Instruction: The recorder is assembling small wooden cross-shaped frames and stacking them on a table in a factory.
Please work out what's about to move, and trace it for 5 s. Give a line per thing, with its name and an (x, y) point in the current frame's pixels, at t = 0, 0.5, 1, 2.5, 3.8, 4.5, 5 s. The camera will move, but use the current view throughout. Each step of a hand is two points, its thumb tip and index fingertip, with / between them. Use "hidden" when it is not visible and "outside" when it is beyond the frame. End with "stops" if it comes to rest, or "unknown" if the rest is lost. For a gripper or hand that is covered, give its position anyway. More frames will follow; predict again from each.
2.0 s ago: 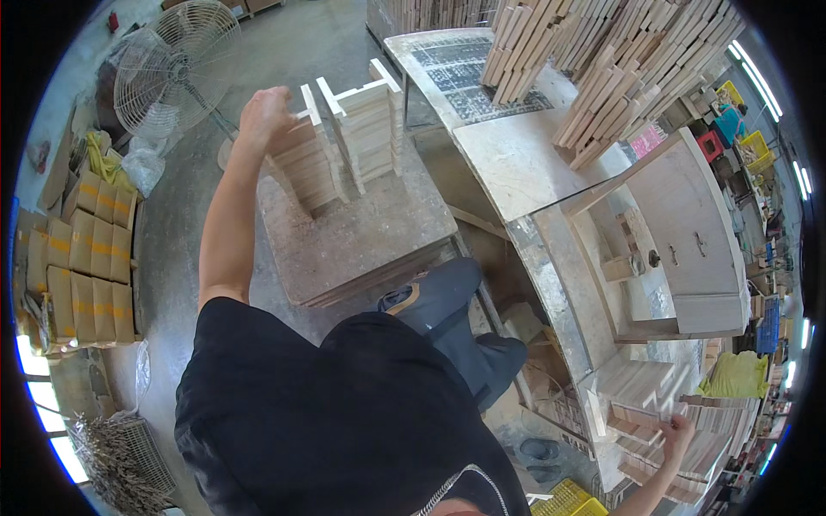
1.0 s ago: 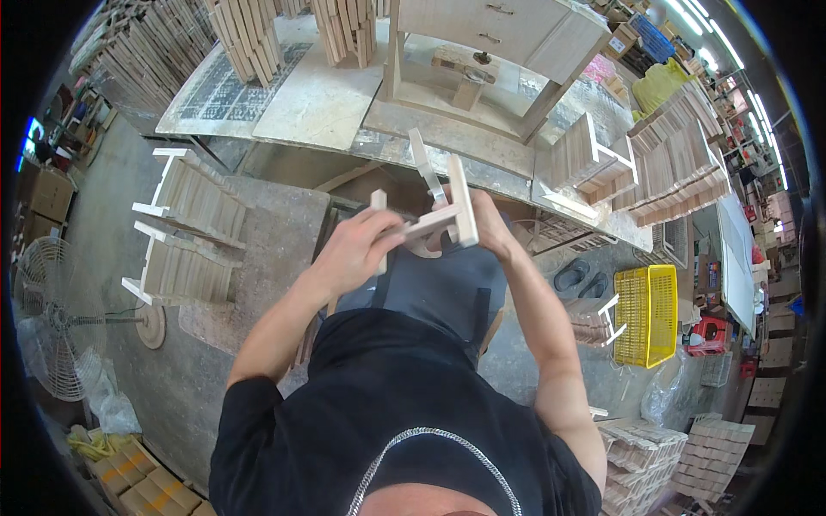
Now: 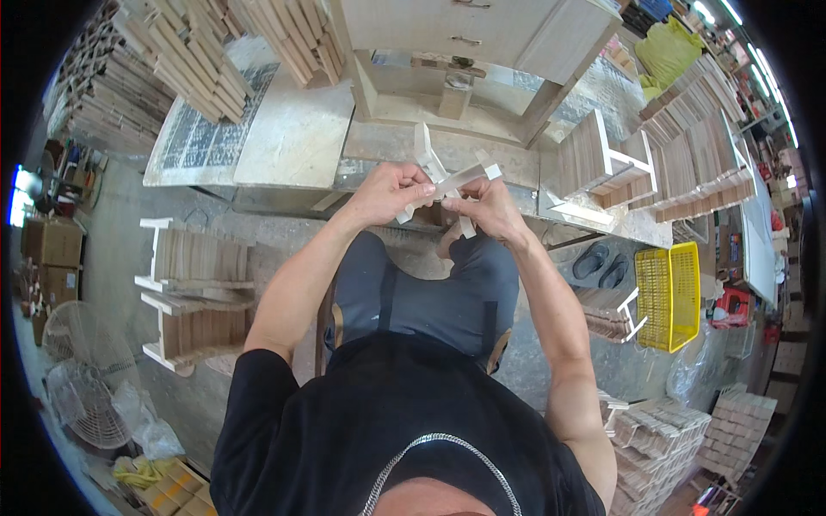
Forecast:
H-shaped wooden piece: (448, 184) (436, 152) (452, 95) (441, 86) (350, 136) (293, 125) (283, 125)
H-shaped wooden piece: (440, 178) (435, 152) (458, 98) (462, 89) (338, 127) (293, 125) (283, 126)
left hand: (431, 190)/(429, 194) (420, 155)/(419, 165) (435, 110)/(430, 104) (432, 88)/(420, 86) (338, 175)/(325, 167) (269, 142)/(277, 137) (209, 240)/(208, 236)
right hand: (447, 203)/(446, 196) (451, 162)/(443, 166) (468, 120)/(472, 108) (466, 98)/(480, 100) (362, 176)/(345, 143) (649, 170)/(649, 149) (646, 165)/(643, 156)

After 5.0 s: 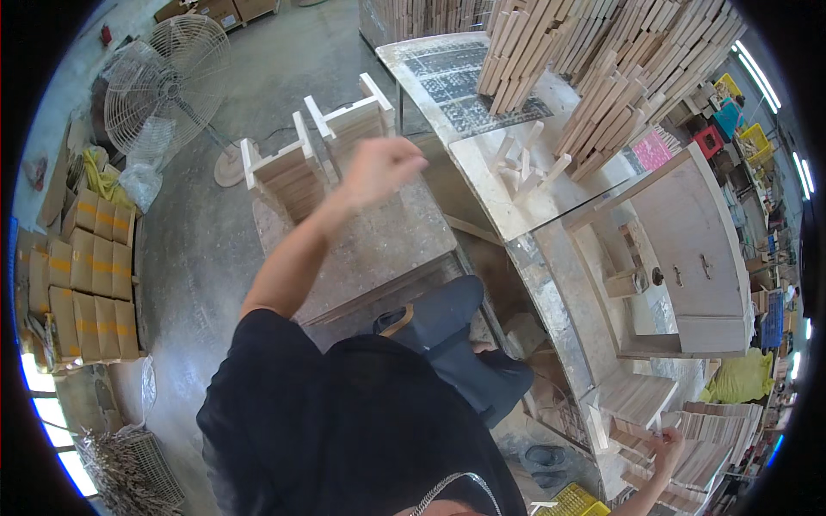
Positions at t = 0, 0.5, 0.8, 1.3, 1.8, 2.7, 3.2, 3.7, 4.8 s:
H-shaped wooden piece: hidden (337, 95) (478, 226) (555, 373) (569, 362) (628, 318) (638, 279) (635, 280) (586, 247)
H-shaped wooden piece: (656, 423) (615, 404) (562, 341) (538, 345) (551, 341) (617, 308) (638, 294) (637, 297) (582, 250)
left hand: (418, 159)/(418, 155) (327, 101)/(320, 95) (426, 231)/(433, 225) (513, 357)/(514, 351) (531, 344)/(518, 344) (586, 297)/(587, 292) (621, 275)/(615, 269) (617, 275)/(612, 268) (547, 194)/(546, 207)
right hand: (655, 442)/(660, 434) (597, 404)/(610, 400) (549, 348)/(549, 344) (517, 366)/(529, 351) (533, 350)/(535, 341) (603, 332)/(596, 320) (625, 299)/(629, 308) (619, 303)/(623, 312) (590, 299)/(600, 284)

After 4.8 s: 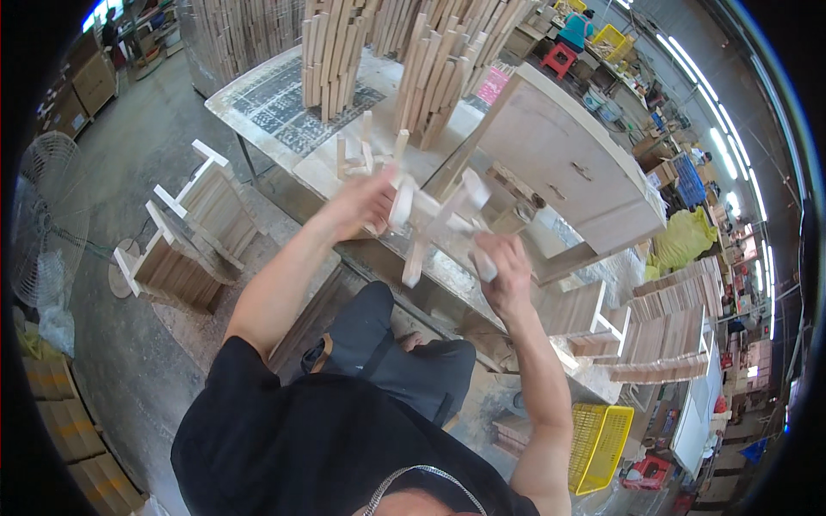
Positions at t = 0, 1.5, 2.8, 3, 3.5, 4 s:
H-shaped wooden piece: (441, 217) (381, 147) stops
H-shaped wooden piece: (441, 219) (381, 147) stops
H-shaped wooden piece: hidden hidden (193, 178) (190, 182) (403, 313) (467, 310)
H-shaped wooden piece: hidden hidden (634, 315) (606, 332) (447, 296) (460, 301)
left hand: (392, 181)/(398, 192) (360, 181)/(344, 171) (197, 184)/(187, 177) (191, 193)/(184, 187) (375, 330)/(375, 315) (447, 314)/(448, 310)
right hand: (478, 256)/(479, 239) (381, 186)/(399, 180) (629, 339)/(633, 336) (591, 358)/(602, 351) (449, 318)/(452, 311) (459, 328)/(459, 320)

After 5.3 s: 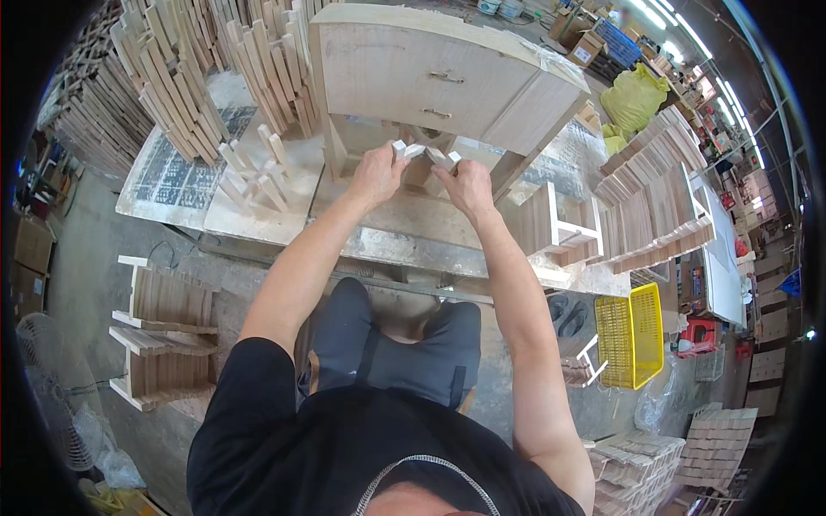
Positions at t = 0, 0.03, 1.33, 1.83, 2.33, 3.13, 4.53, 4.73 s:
H-shaped wooden piece: (412, 151) (413, 150) (277, 199) (250, 173) stops
H-shaped wooden piece: (435, 155) (436, 154) (277, 199) (250, 173) stops
H-shaped wooden piece: hidden hidden hidden hidden hidden hidden (392, 304) (409, 299)
H-shaped wooden piece: hidden hidden hidden hidden hidden (576, 220) (381, 289) (396, 286)
left hand: (407, 159)/(396, 156) (406, 157)/(394, 155) (253, 204)/(242, 207) (266, 206)/(250, 189) (266, 197)/(245, 190) (264, 227)/(234, 207) (371, 324)/(371, 310) (387, 313)/(390, 303)
right hand: (435, 171)/(455, 180) (435, 170)/(454, 179) (359, 196)/(358, 180) (284, 158)/(294, 151) (285, 200)/(301, 177) (589, 244)/(593, 231) (390, 320)/(394, 307) (404, 315)/(407, 299)

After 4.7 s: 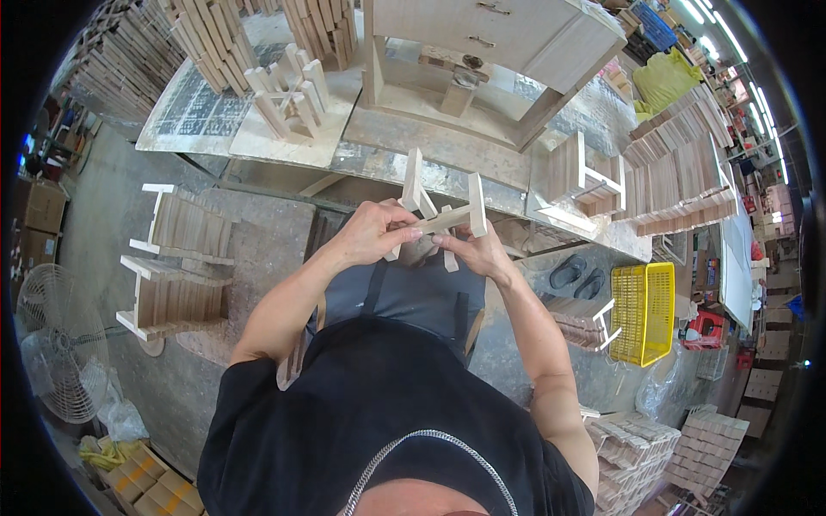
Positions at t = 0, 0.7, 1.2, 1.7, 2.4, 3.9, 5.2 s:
H-shaped wooden piece: (440, 222) (468, 163) (494, 86) (460, 69) (455, 75) (248, 78) (258, 92)
H-shaped wooden piece: (427, 209) (461, 158) (493, 85) (488, 77) (482, 82) (248, 78) (258, 92)
left hand: (417, 234)/(420, 226) (418, 185)/(415, 189) (439, 127)/(436, 116) (446, 94)/(437, 89) (445, 93)/(434, 87) (302, 125)/(280, 107) (302, 126)/(280, 113)
right hand: (434, 238)/(437, 224) (438, 189)/(431, 185) (467, 139)/(473, 131) (474, 105)/(486, 107) (471, 106)/(487, 113) (327, 64)/(334, 64) (317, 106)/(336, 79)

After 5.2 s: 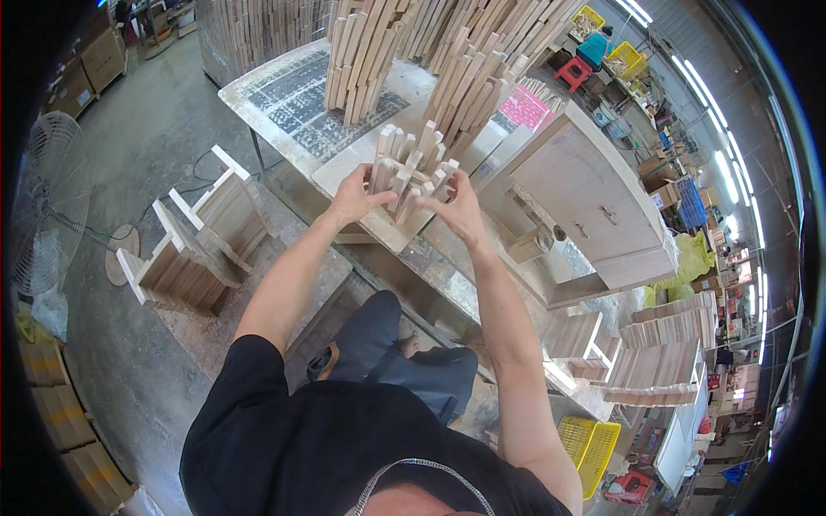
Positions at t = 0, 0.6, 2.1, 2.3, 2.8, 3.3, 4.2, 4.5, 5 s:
H-shaped wooden piece: (413, 173) (415, 168) (435, 188) stops
H-shaped wooden piece: (413, 173) (415, 168) (435, 188) stops
H-shaped wooden piece: hidden hidden hidden hidden (181, 166) (400, 336) (435, 307) (469, 317) (508, 262)
H-shaped wooden piece: hidden hidden (603, 362) (597, 365) (575, 376) (428, 310) (450, 323) (467, 315) (509, 266)
left hand: (393, 197)/(376, 168) (398, 197)/(375, 164) (297, 195)/(290, 176) (192, 207)/(189, 189) (177, 169)/(173, 163) (374, 355)/(378, 336) (426, 324)/(427, 321) (457, 324)/(458, 313) (485, 273)/(475, 258)
right hand: (422, 193)/(444, 174) (411, 206)/(443, 179) (606, 374)/(610, 367) (589, 343)/(589, 344) (564, 389)/(575, 382) (428, 339)/(430, 328) (433, 342)/(438, 338) (463, 337)/(461, 325) (502, 296)/(507, 284)

